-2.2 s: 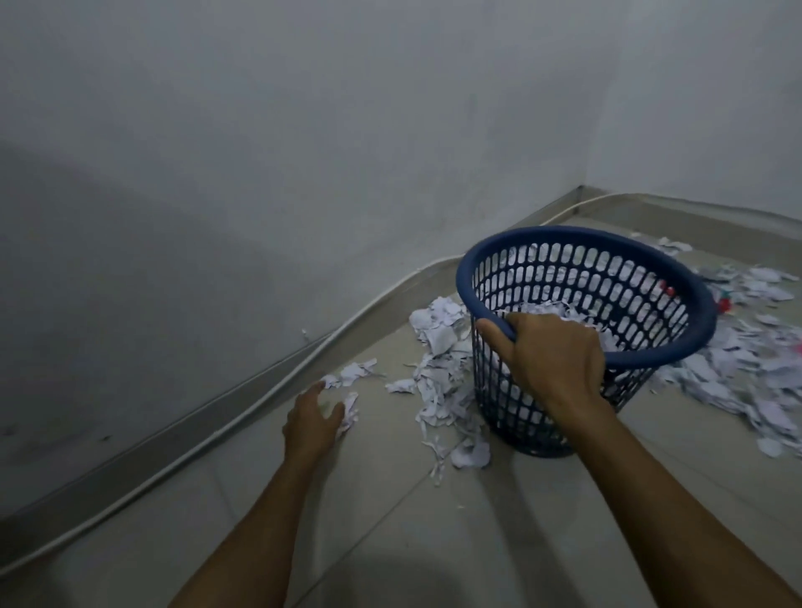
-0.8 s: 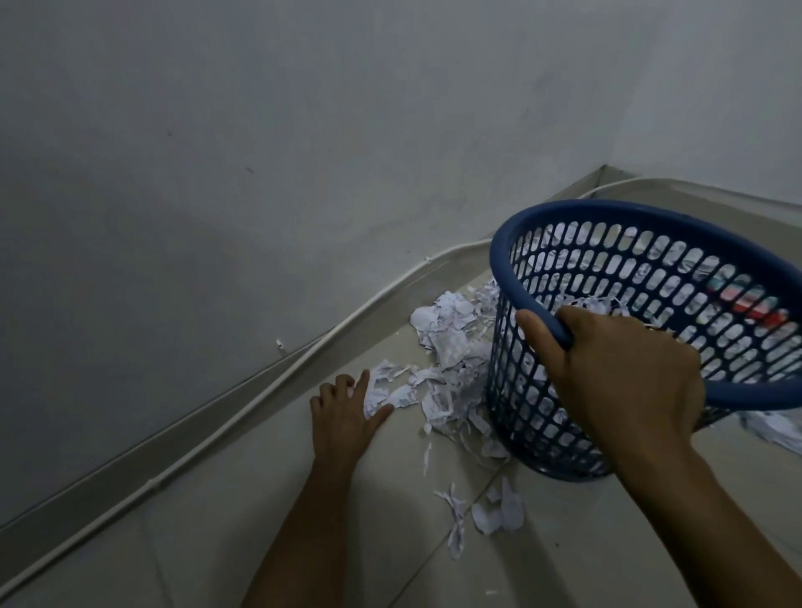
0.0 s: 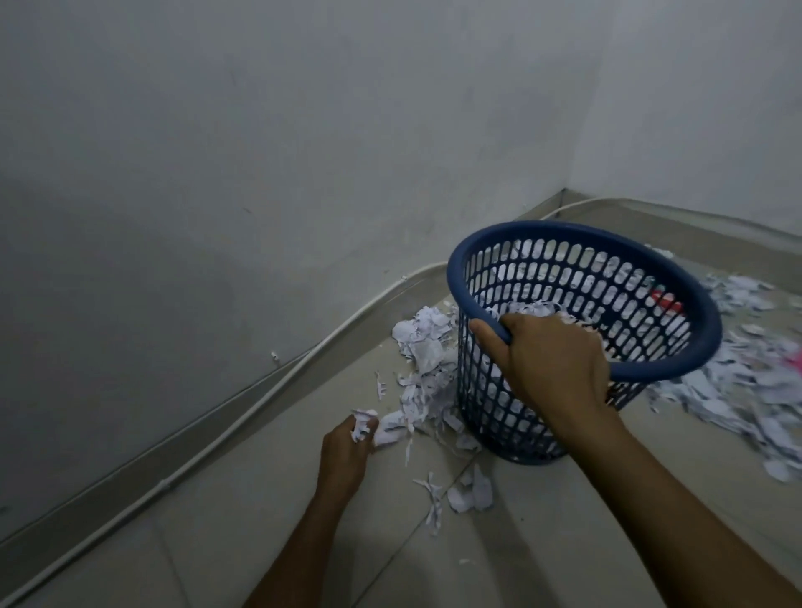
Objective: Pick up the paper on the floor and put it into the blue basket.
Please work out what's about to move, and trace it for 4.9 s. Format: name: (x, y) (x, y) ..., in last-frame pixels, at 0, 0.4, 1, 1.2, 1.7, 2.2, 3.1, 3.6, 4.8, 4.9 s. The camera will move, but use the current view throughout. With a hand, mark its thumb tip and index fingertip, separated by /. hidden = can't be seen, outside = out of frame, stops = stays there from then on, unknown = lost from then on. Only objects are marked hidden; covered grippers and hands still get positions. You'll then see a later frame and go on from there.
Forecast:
blue plastic basket: (570, 332) (618, 362) (655, 374) (646, 373) (639, 359) (616, 336) (613, 338) (619, 344) (664, 360) (662, 363)
small bunch of white paper scraps: (365, 425) (407, 306) (570, 303) hidden hidden hidden hidden hidden hidden hidden
handful of shredded white paper: (426, 401) (426, 401) (426, 401) (426, 401) (426, 401) (426, 401) (442, 422) (419, 387) (612, 325) (626, 346)
left hand: (372, 423)/(377, 427) (423, 304)/(423, 322) (625, 273)/(590, 271) (591, 244)/(570, 261) (414, 377)/(405, 370) (416, 392)/(382, 367) (449, 421)/(436, 433) (420, 396)/(419, 403) (641, 284)/(601, 300) (627, 268)/(598, 275)
right hand: (476, 317)/(511, 344) (504, 350)/(538, 377) (514, 361)/(541, 378) (514, 358)/(541, 375) (518, 338)/(549, 366) (511, 332)/(550, 367) (514, 329)/(553, 364) (507, 333)/(549, 366) (532, 365)/(565, 397) (530, 360)/(566, 392)

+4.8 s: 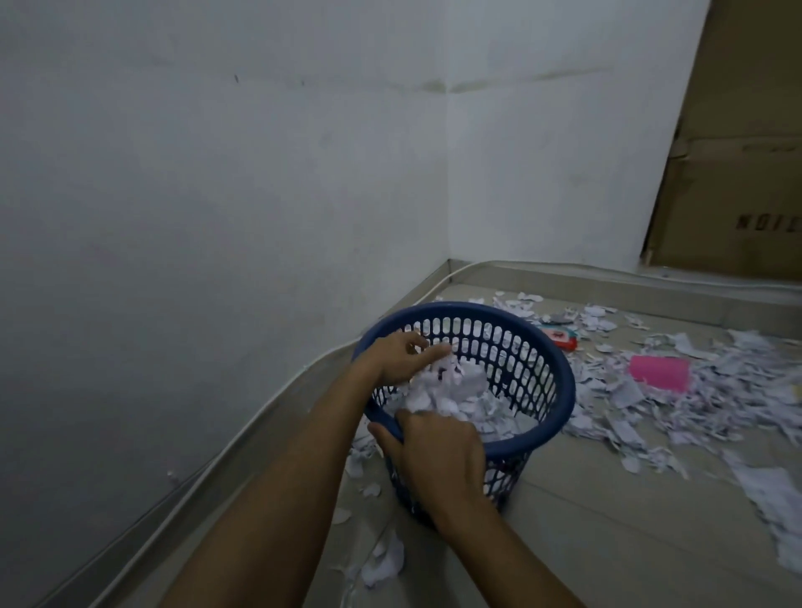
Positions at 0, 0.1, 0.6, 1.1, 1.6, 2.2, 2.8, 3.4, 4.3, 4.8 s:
blue plastic basket: (466, 401) (467, 404) (457, 403) (440, 403) (441, 399) (440, 401) (441, 401) (455, 401) (444, 404) (440, 405)
handful of shredded white paper: (441, 380) (454, 394) hidden hidden hidden hidden hidden hidden hidden hidden
few torn white paper pieces: (378, 562) (378, 562) (378, 562) (378, 562) (369, 547) (345, 546) (309, 402) (416, 359) hidden hidden
left hand: (447, 345)/(434, 361) (435, 335)/(428, 342) (313, 396)/(320, 398) (367, 571)/(327, 525) (385, 547)/(351, 532) (346, 538)/(341, 569) (301, 397)/(308, 427) (437, 327)/(429, 343) (328, 417)/(336, 411) outside/(317, 597)
right hand: (372, 429)/(406, 449) (371, 425)/(407, 444) (368, 411)/(401, 414) (361, 411)/(398, 422) (363, 405)/(400, 418) (362, 410)/(398, 421) (362, 416)/(402, 426) (359, 421)/(397, 427) (360, 407)/(397, 415) (361, 408)/(400, 418)

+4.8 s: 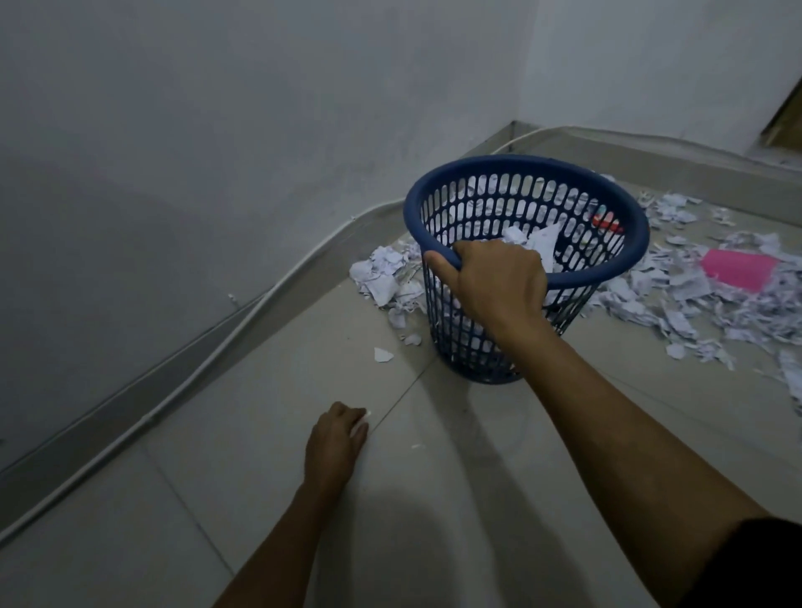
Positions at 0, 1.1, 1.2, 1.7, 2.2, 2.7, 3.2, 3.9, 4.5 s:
blue plastic basket: (516, 253) (517, 253) (515, 252) (519, 251) (523, 249) (523, 250) (522, 240) stops
tiny white paper bits: (366, 416) (401, 419) (402, 420) (372, 357) (460, 151) hidden hidden hidden hidden
small white paper scrap: (382, 355) (382, 355) (382, 355) (382, 355) (382, 355) (382, 355) (382, 355) (405, 337) (400, 331)
left hand: (365, 422)/(363, 412) (404, 432)/(397, 436) (404, 436)/(396, 438) (380, 354)/(380, 370) (452, 154)/(450, 169) (431, 162)/(432, 166) (386, 347)/(381, 335) (419, 341)/(405, 331) (406, 337)/(402, 346)
right hand: (430, 246)/(466, 265) (429, 247)/(465, 265) (429, 247)/(465, 266) (430, 246)/(467, 266) (431, 244)/(464, 261) (428, 244)/(460, 262) (434, 229)/(465, 252) stops

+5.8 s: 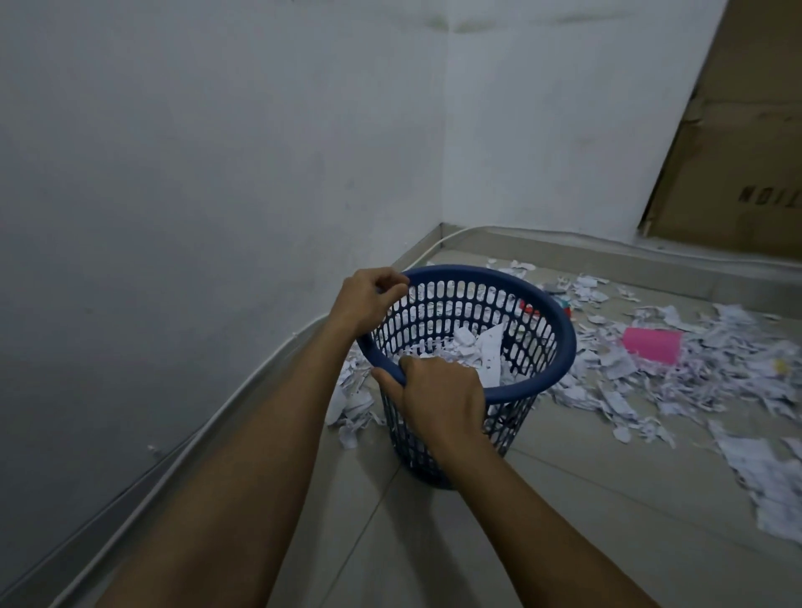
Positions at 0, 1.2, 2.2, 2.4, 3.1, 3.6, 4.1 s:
blue plastic basket: (464, 361) (458, 322) (435, 308) (435, 308) (450, 314) (464, 321) (476, 322)
large clump of white paper scraps: (351, 395) (351, 395) (346, 386) (352, 400) (336, 385) (344, 252) (461, 223)
left hand: (405, 284)/(408, 282) (340, 343)/(338, 334) (367, 403)/(339, 377) (367, 413)/(344, 404) (344, 381)/(336, 392) (354, 256)/(347, 265) (469, 226)/(457, 238)
right hand: (375, 365)/(410, 378) (387, 323)/(420, 342) (384, 315)/(415, 335) (384, 313)/(415, 335) (384, 313)/(415, 332) (393, 322)/(425, 340) (389, 327)/(418, 346)

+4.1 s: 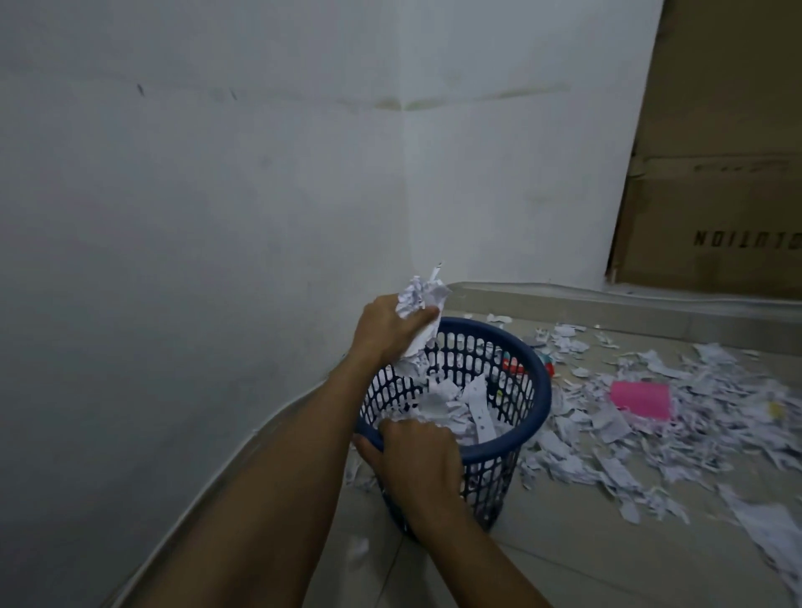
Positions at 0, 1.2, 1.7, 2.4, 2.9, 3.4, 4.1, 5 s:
blue plastic basket: (451, 416) (433, 417) (419, 414) (417, 413) (422, 415) (428, 415) (441, 416) (424, 416)
large clump of white paper scraps: (421, 313) (419, 410) hidden hidden hidden hidden hidden hidden
torn white paper scrap: (308, 515) (308, 515) (308, 515) (314, 555) (291, 542) (332, 370) hidden hidden
small white paper scrap: (358, 548) (358, 548) (358, 548) (358, 548) (358, 548) (358, 548) (358, 548) (296, 596)
left hand: (433, 308)/(422, 319) (300, 474)/(296, 463) (339, 537)/(309, 492) (324, 536)/(305, 572) (293, 496)/(284, 545) (324, 323)/(324, 365) (364, 335)/(368, 358) (301, 597)/(298, 607)

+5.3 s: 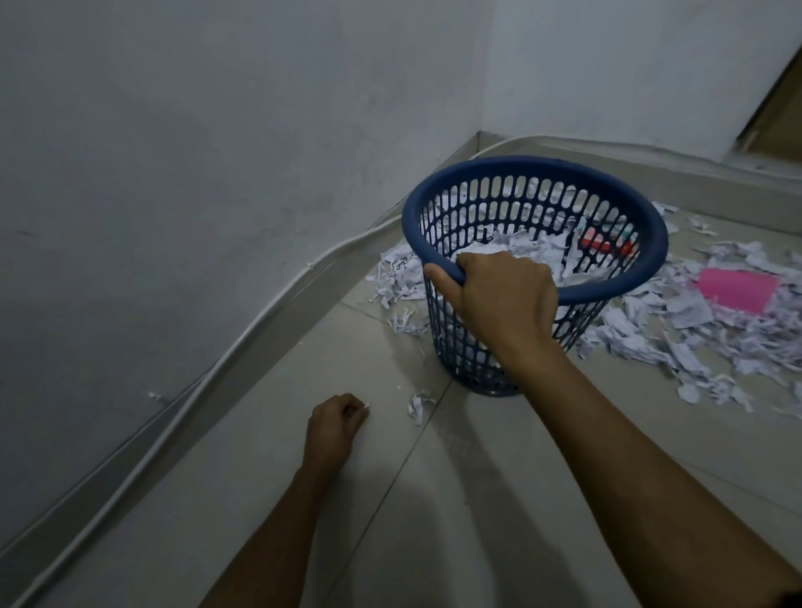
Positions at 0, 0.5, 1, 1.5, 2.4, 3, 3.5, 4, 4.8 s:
blue plastic basket: (524, 261) (524, 259) (525, 260) (530, 257) (537, 258) (637, 268) (761, 279) outside outside
crumpled white paper shred: (420, 406) (423, 403) (417, 401) (372, 217) hidden hidden hidden hidden hidden
left hand: (366, 409)/(361, 417) (432, 414)/(422, 382) (428, 399)/(416, 415) (387, 213)/(380, 236) (482, 222)/(468, 260) (728, 303)/(613, 306) outside/(777, 329) outside outside
right hand: (431, 260)/(467, 279) (432, 259)/(470, 281) (433, 260)/(470, 279) (433, 257)/(473, 280) (529, 248)/(540, 290) (749, 250)/(739, 286) outside outside outside

